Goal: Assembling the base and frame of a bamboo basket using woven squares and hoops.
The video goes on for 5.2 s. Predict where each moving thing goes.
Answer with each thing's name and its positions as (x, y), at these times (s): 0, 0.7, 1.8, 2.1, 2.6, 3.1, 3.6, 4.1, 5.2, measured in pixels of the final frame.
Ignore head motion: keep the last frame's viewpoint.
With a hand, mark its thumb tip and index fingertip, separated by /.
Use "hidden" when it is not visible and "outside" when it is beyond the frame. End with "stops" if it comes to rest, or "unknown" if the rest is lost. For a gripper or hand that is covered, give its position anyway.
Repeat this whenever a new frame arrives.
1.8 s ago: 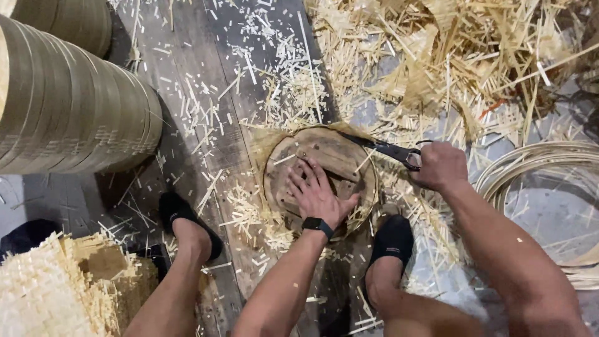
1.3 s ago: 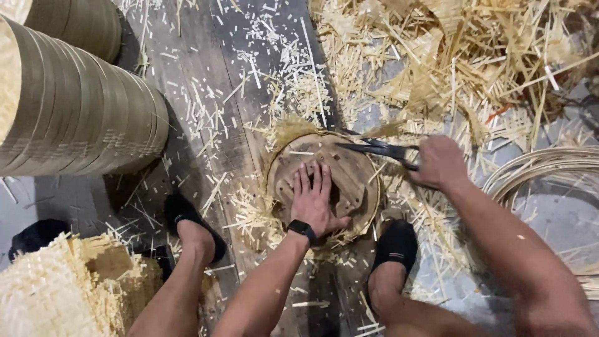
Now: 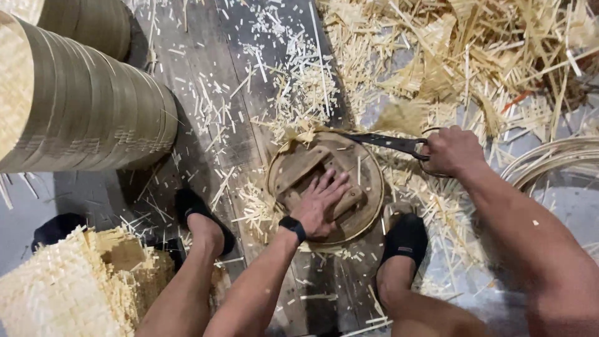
black scissors: (401, 144) (369, 139) (370, 140) (368, 145) (364, 141) (345, 143) (454, 127) (446, 134) (446, 134)
round wooden mold: (326, 189) (327, 186) (319, 188) (318, 187) (318, 188) (317, 190) (314, 193) (315, 189) (323, 186)
round woven bamboo tray: (326, 189) (327, 186) (319, 188) (318, 187) (318, 188) (317, 190) (314, 193) (315, 190) (326, 184)
left hand: (332, 228)/(349, 183) (362, 201)/(331, 167) (320, 215)/(338, 187) (358, 188)/(325, 156) (345, 215)/(338, 170) (333, 226)/(340, 195) (325, 173)/(321, 169) (330, 133)/(321, 135) (294, 226)/(286, 230)
right hand: (417, 162)/(435, 158) (396, 146)/(404, 139) (389, 156)/(406, 144) (388, 162)/(411, 150) (385, 156)/(402, 149) (389, 159)/(398, 140) (435, 153)/(476, 154) (365, 179)/(370, 183) (375, 209)/(379, 209)

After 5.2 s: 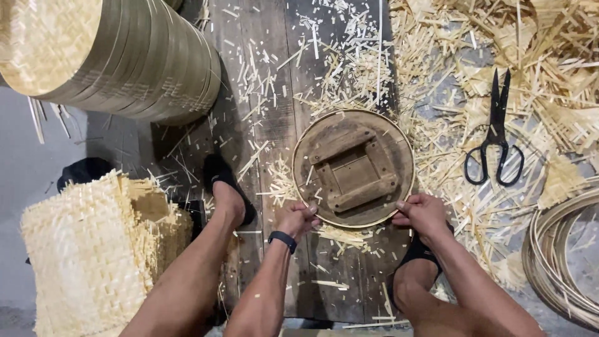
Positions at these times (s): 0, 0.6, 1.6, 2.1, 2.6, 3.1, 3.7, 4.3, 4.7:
round wooden mold: (354, 169) (338, 137) (328, 157) stops
round woven bamboo tray: (354, 169) (326, 138) (328, 155) (341, 147) (364, 124) (15, 27) (50, 72) stops
woven bamboo square: (82, 257) (82, 257) (82, 257) (82, 257) (82, 257) (82, 257) (82, 257) (58, 280) (67, 266)
left hand: (313, 207)/(306, 209) (309, 187)/(289, 160) (276, 107)/(270, 128) (388, 202)/(384, 182) (343, 198)/(356, 181) (55, 78)/(64, 62) (166, 121)/(160, 89) (153, 262)/(81, 254) (136, 243)/(89, 249)
right hand: (398, 202)/(401, 202) (327, 171)/(337, 160) (411, 174)/(397, 175) (403, 174)/(415, 179) (469, 181)/(464, 179) (410, 221)/(412, 215) (413, 219)/(415, 212) (413, 204)/(417, 198) (409, 200)/(414, 195)

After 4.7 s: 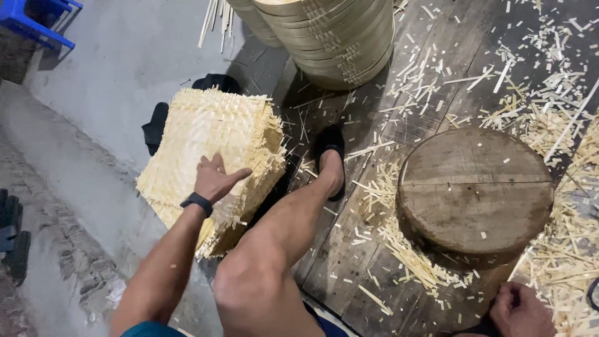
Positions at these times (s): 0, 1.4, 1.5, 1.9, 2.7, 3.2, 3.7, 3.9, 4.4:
woven bamboo square: (204, 159) (482, 215) (484, 215) (487, 211) (477, 207) (452, 198) (455, 194) (456, 194) (495, 201)
left hand: (248, 173)/(215, 156) (422, 209)/(417, 210) (413, 181)/(394, 168) (419, 194)/(408, 190) (413, 189)/(406, 181) (408, 185)/(393, 178) (414, 184)/(396, 165) (416, 182)/(398, 162) (502, 125)/(526, 147)
right hand: (501, 291)/(508, 291) (545, 256)/(555, 256) (550, 255)/(571, 256) (471, 244)/(493, 217) (482, 245)/(504, 219) outside outside outside outside

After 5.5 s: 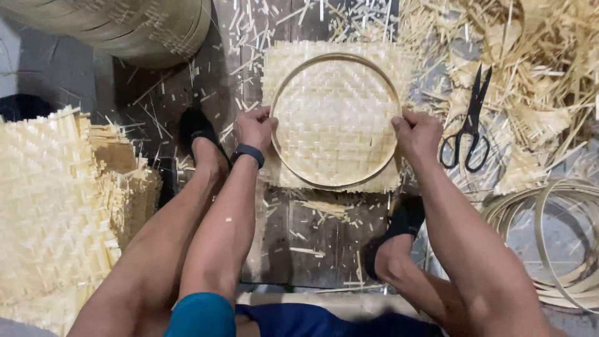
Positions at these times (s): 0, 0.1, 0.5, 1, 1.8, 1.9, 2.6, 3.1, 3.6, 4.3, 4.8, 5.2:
black scissors: (471, 125) (471, 125) (471, 125) (471, 125) (471, 125) (471, 125) (471, 125) (471, 125) (471, 125) (471, 125) (432, 150) (404, 151)
woven bamboo square: (335, 117) (335, 117) (335, 117) (335, 117) (343, 116) (341, 118) (336, 128) (329, 118) (329, 118) (323, 136) (320, 145) (321, 139)
bamboo hoop: (336, 121) (335, 129) (338, 129) (339, 126) (341, 121) (341, 122) (336, 130) (330, 118) (330, 118) (323, 139) (318, 145) (320, 139)
left hand: (273, 123)/(270, 113) (273, 124)/(271, 114) (276, 131)/(270, 120) (277, 129)/(274, 124) (337, 62)/(338, 60) (336, 65)/(333, 68) (321, 55)/(312, 69) (272, 78)/(271, 92) (255, 98)/(255, 111) (246, 97)/(271, 104) (355, 137)/(325, 104) (356, 147)/(349, 112)
right hand: (394, 125)/(402, 117) (394, 124)/(402, 118) (395, 123)/(403, 119) (398, 124)/(403, 120) (337, 112)/(341, 108) (349, 66)/(351, 52) (381, 71)/(376, 96) (404, 71)/(408, 73) (403, 123)/(401, 127) (396, 133)/(371, 142) (418, 169)/(425, 167) (399, 171)/(417, 174)

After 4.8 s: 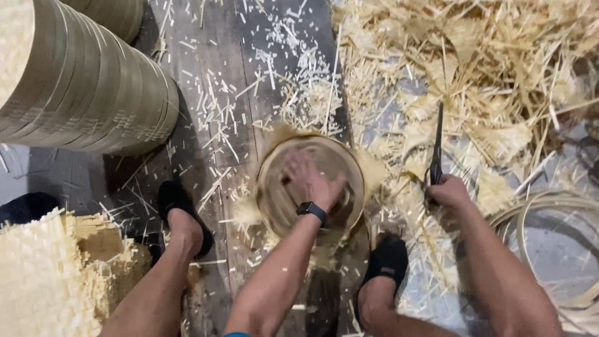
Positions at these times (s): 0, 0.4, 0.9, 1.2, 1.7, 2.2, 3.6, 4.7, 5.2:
black scissors: (436, 168) (391, 180) (362, 151) (390, 159) (370, 151) (364, 146) (357, 144) (349, 149) (356, 154)
left hand: (342, 174)/(307, 149) (344, 183)/(328, 154) (344, 191)/(329, 155) (339, 208)/(342, 168) (356, 188)/(314, 167) (344, 210)/(322, 170) (343, 200)/(319, 157) (339, 196)/(304, 171) (332, 217)/(317, 179)
right hand: (428, 190)/(436, 186) (394, 201)/(418, 199) (379, 171)/(397, 165) (399, 175)/(419, 173) (390, 175)/(408, 167) (379, 163)/(400, 156) (375, 161)/(388, 150) (373, 163)/(380, 156) (377, 163)/(389, 165)

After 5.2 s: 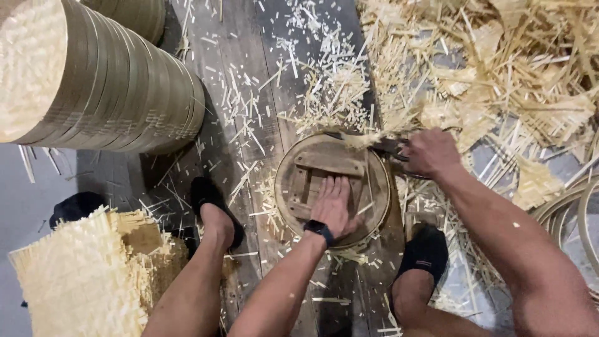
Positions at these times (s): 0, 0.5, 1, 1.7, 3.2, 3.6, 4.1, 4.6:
black scissors: (386, 147) (387, 144) (383, 141) (503, 176) (452, 135) stops
round wooden mold: (332, 190) (332, 192) (334, 196) (332, 192) (334, 202) (335, 196) (341, 190) (319, 173)
woven bamboo square: (332, 190) (332, 192) (334, 196) (332, 192) (334, 202) (335, 196) (341, 190) (305, 164)
bamboo hoop: (332, 190) (332, 192) (334, 196) (332, 192) (334, 202) (335, 196) (341, 190) (312, 169)
left hand: (359, 216)/(342, 176) (333, 231)/(346, 190) (329, 221)/(350, 202) (357, 155)/(359, 143) (328, 131)/(316, 143) (283, 178)/(279, 178) (314, 233)/(310, 233) (287, 211)/(280, 181)
right hand: (409, 157)/(423, 158) (423, 159)/(435, 153) (402, 152)/(420, 151) (495, 191)/(509, 189) (386, 205)/(391, 209) (392, 199)/(396, 195) (396, 211)/(402, 216) (341, 167)/(327, 155)

